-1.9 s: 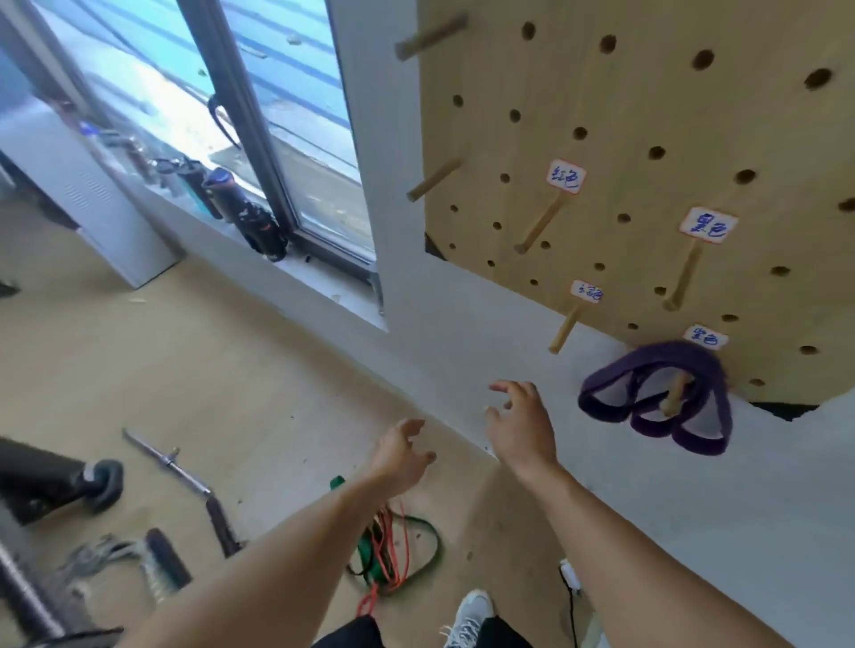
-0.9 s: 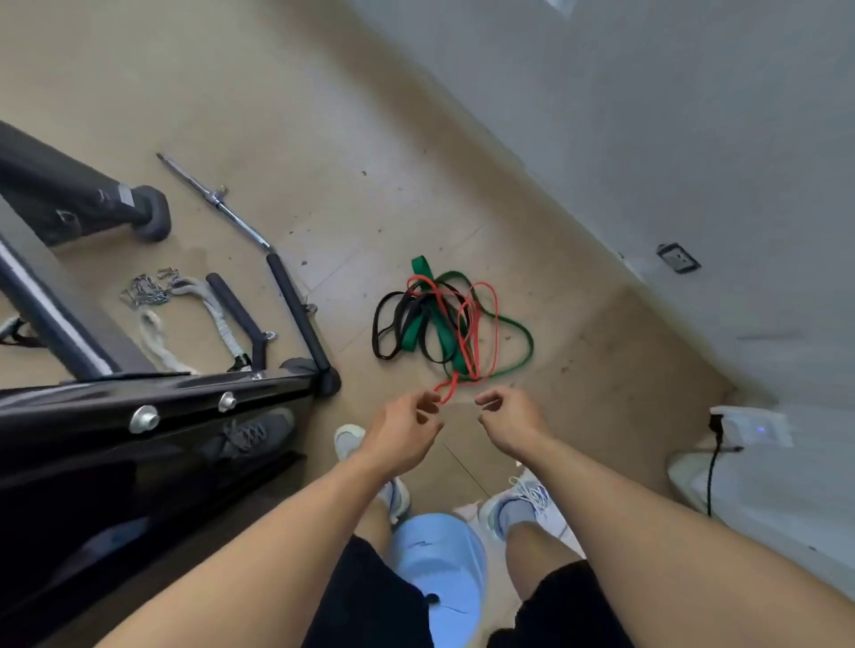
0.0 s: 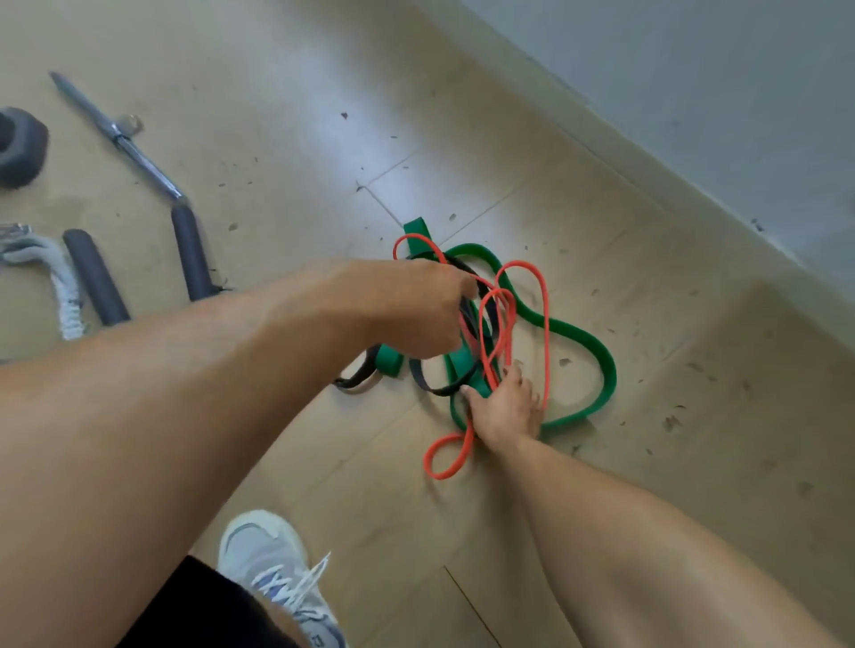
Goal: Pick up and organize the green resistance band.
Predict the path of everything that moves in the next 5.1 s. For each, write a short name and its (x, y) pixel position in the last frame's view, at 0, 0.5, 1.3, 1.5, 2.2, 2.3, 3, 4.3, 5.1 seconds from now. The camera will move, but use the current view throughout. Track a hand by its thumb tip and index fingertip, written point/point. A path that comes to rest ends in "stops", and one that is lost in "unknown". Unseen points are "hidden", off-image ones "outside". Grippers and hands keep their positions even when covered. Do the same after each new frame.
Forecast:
green resistance band: (488, 341) (463, 344) (444, 489) (426, 408) (430, 374) (434, 385) (400, 454) hidden hidden
red resistance band: (497, 341) (483, 380) (480, 483) (471, 402) (487, 384) (487, 384) (487, 447) hidden hidden
black resistance band: (414, 361) (414, 361) (414, 361) (414, 361) (414, 361) (414, 361) (371, 346) hidden hidden
left hand: (444, 327)/(460, 306) (411, 406)/(423, 336) (422, 419)/(437, 327) (383, 380)/(398, 306) (357, 400)/(379, 332) (363, 401)/(382, 334) (378, 381)/(387, 296) (208, 88)/(313, 239) (525, 345)/(450, 176)
right hand: (467, 389)/(507, 371) (490, 345)/(491, 360) (554, 310)/(550, 272) (453, 403)/(453, 373) (478, 428)/(454, 389) (495, 424)/(495, 364) (481, 235)/(511, 201) (466, 243)/(528, 204) outside

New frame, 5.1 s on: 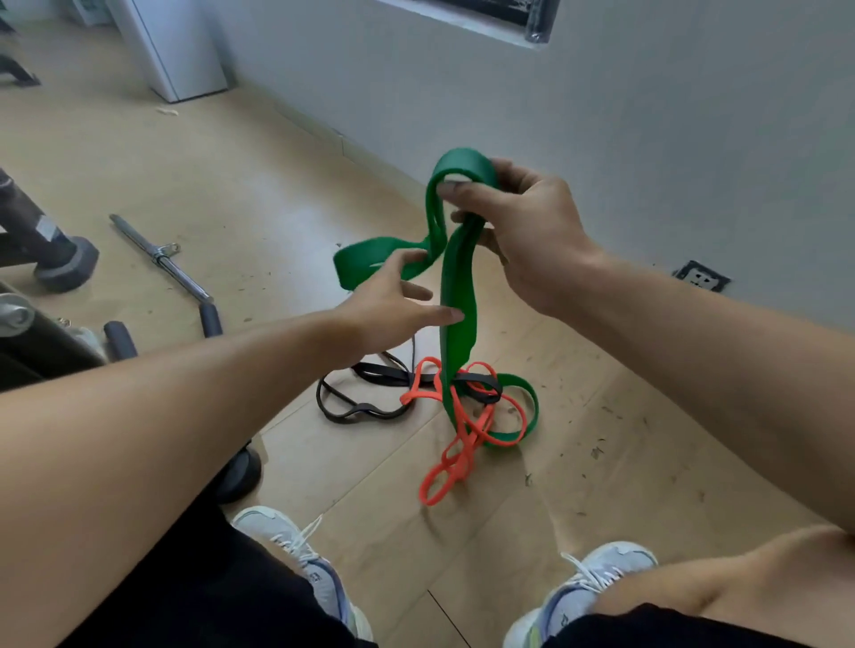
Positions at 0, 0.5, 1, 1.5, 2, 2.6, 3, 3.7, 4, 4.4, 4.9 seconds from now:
green resistance band: (457, 281) (442, 306) (404, 233) (422, 386) (412, 353) (362, 343) (328, 353) (325, 373) (330, 388) (328, 364) (331, 335)
red resistance band: (457, 425) (457, 425) (457, 425) (457, 425) (457, 425) (457, 425) (428, 417) (450, 442) (454, 465) stops
left hand: (465, 317)/(428, 257) (438, 290)/(435, 294) (385, 204)/(400, 214) (411, 279)/(383, 259) (433, 301)/(421, 275) (425, 296)/(383, 284) (401, 311)/(365, 294) (393, 305)/(357, 287) (402, 309)/(364, 294) (426, 295)/(388, 281) (405, 222)/(363, 228)
right hand: (444, 193)/(455, 178) (436, 202)/(436, 187) (430, 348)/(435, 325) (416, 303)/(423, 261) (425, 289)/(435, 250) (441, 415)/(448, 410) (415, 469)/(417, 457) (463, 484)/(478, 478) (482, 502)/(488, 499) (410, 446)/(450, 388) (429, 453)/(432, 451)

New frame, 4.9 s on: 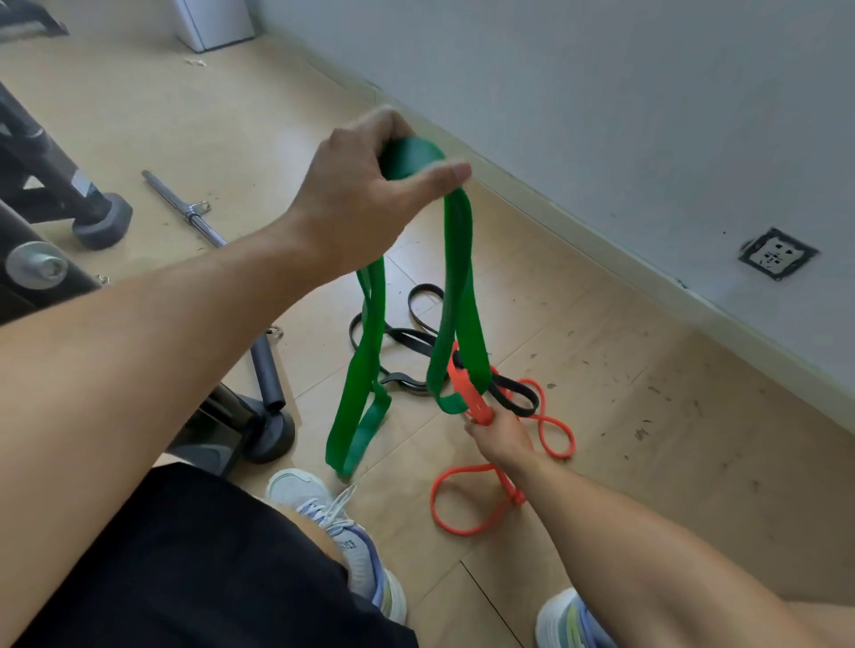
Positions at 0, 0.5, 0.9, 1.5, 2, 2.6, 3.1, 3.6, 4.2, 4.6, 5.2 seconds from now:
green resistance band: (414, 294) (409, 339) (421, 335) (422, 323) (441, 284) (465, 251) (441, 229) (406, 360) (394, 378) (411, 345) (440, 328)
red resistance band: (494, 448) (531, 279) (622, 242) (603, 356) (572, 413) (542, 418) (523, 426) (555, 417) (577, 244) (541, 311) (522, 385)
left hand: (473, 166)/(420, 174) (452, 275)/(414, 264) (432, 287)/(393, 276) (465, 262)/(432, 237) (500, 200)/(450, 177) (518, 117)/(446, 113) (477, 36)/(411, 67) (434, 309)/(389, 284) (400, 330)/(363, 315) (447, 271)/(410, 253) (486, 261)/(456, 245)
right hand: (466, 426)/(468, 424) (548, 184)/(553, 206) (672, 83)/(662, 123) (659, 271)/(661, 296) (635, 349)/(620, 315) (464, 363)/(467, 354) (449, 383)/(446, 398) (455, 339)/(473, 352) (596, 37)/(571, 88) (528, 229)/(534, 231) (526, 346)/(537, 347)

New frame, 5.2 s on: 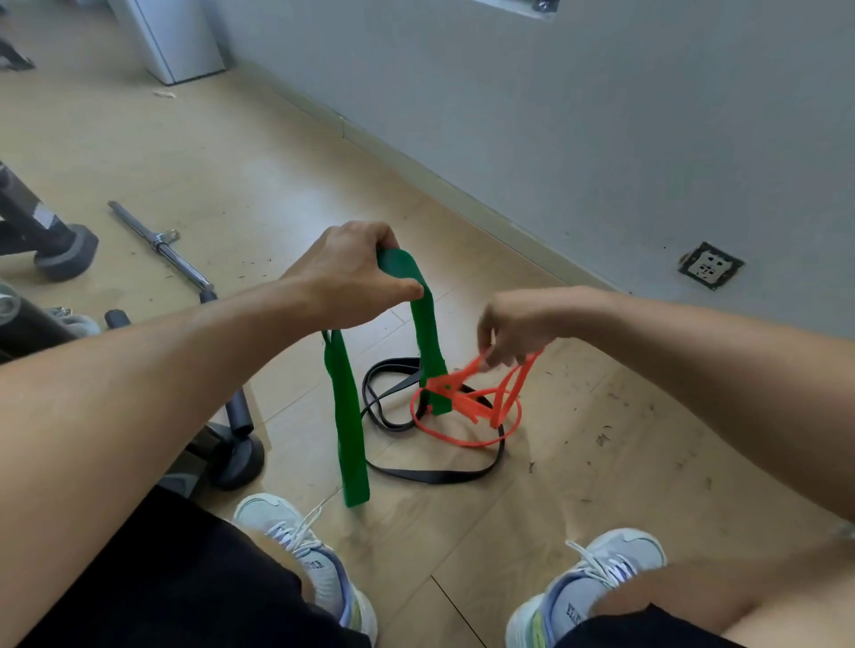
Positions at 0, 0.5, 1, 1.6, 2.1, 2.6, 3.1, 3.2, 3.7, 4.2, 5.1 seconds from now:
green resistance band: (387, 347) (389, 363) (353, 371) (367, 396) (379, 379) (362, 383) (383, 378) (393, 373) (405, 278) (425, 279) (436, 305)
red resistance band: (474, 398) (518, 444) (528, 424) (485, 425) (490, 291) (544, 363) (528, 399) stops
left hand: (427, 285)/(399, 271) (427, 310)/(405, 290) (394, 325)/(366, 306) (405, 347)/(377, 325) (399, 345)/(377, 322) (392, 312)/(362, 310) (440, 307)/(430, 277) (450, 296)/(435, 251) (411, 317)/(408, 280) (426, 242)/(407, 183) (407, 305)/(406, 261)
right hand: (477, 361)/(488, 361) (481, 406)/(482, 380) (424, 468)/(444, 458) (436, 381)/(452, 394) (534, 162)/(542, 192) (597, 242)/(627, 256) (459, 342)/(441, 267) (433, 341)/(421, 294) (455, 194)/(462, 160) (478, 336)/(461, 295) (466, 242)/(468, 238)

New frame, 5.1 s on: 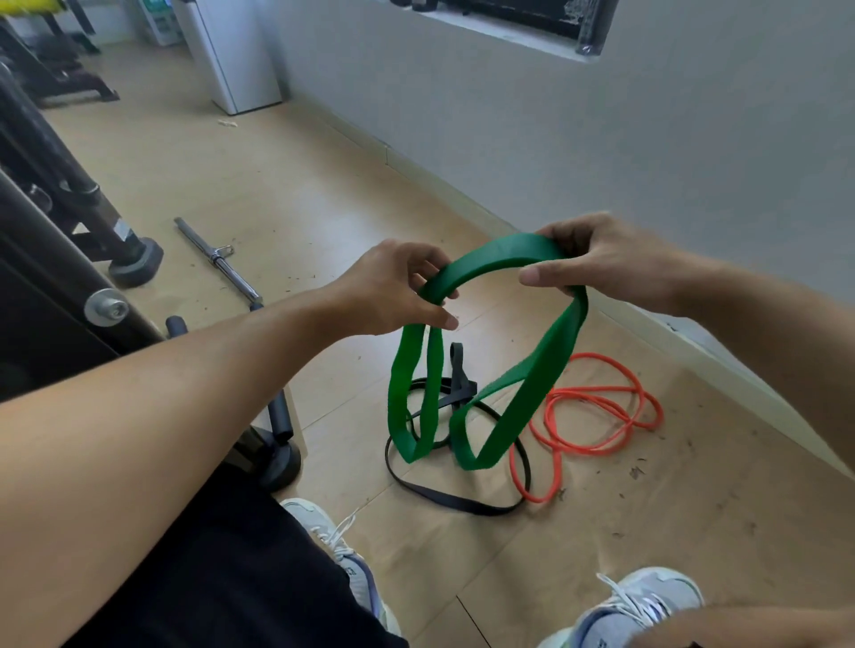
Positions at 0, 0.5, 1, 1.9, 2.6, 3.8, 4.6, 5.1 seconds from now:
green resistance band: (484, 327) (488, 351) (466, 341) (451, 383) (459, 354) (465, 371) (472, 332) (475, 346)
left hand: (456, 326)/(456, 285) (443, 323)/(448, 291) (461, 338)/(462, 306) (460, 335)/(464, 304) (488, 265)/(478, 255) (520, 302)/(515, 234) (497, 219)/(462, 164) (363, 328)/(352, 287)
right hand: (518, 272)/(516, 267) (514, 283)/(514, 269) (502, 259)/(508, 251) (482, 350)/(469, 310) (493, 376)/(486, 354) (435, 393)/(436, 331) (439, 365)/(448, 355) (507, 367)/(507, 329)

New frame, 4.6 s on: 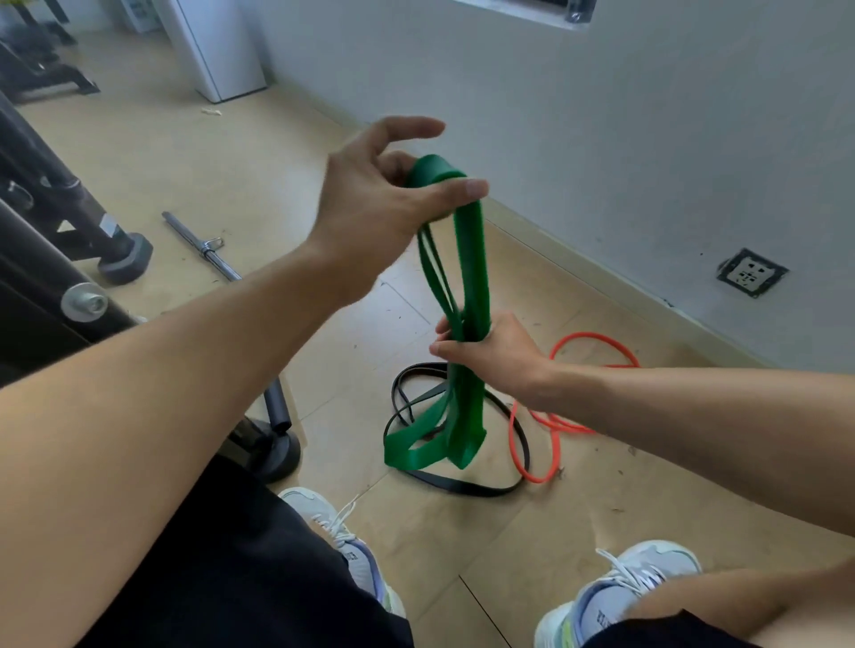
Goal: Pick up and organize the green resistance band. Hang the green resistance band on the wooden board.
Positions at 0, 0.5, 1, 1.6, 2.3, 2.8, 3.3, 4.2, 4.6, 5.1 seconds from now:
green resistance band: (461, 314) (467, 328) (468, 361) (444, 347) (445, 344) (474, 355) (466, 331) (506, 341) (528, 260) hidden
left hand: (480, 194)/(443, 138) (351, 315)/(340, 274) (494, 362)/(470, 322) (470, 315)/(456, 291) (439, 301)/(428, 286) (468, 294)/(456, 279) (464, 299)/(459, 274) (490, 320)/(487, 302) (523, 262)/(519, 244) unknown
right hand: (430, 349)/(439, 338) (500, 349)/(499, 310) (478, 341)/(495, 288) (474, 345)/(471, 302) (470, 333)/(470, 311) (482, 308)/(467, 292) (481, 295)/(476, 269) (505, 321)/(499, 298) (533, 267)/(528, 236) unknown

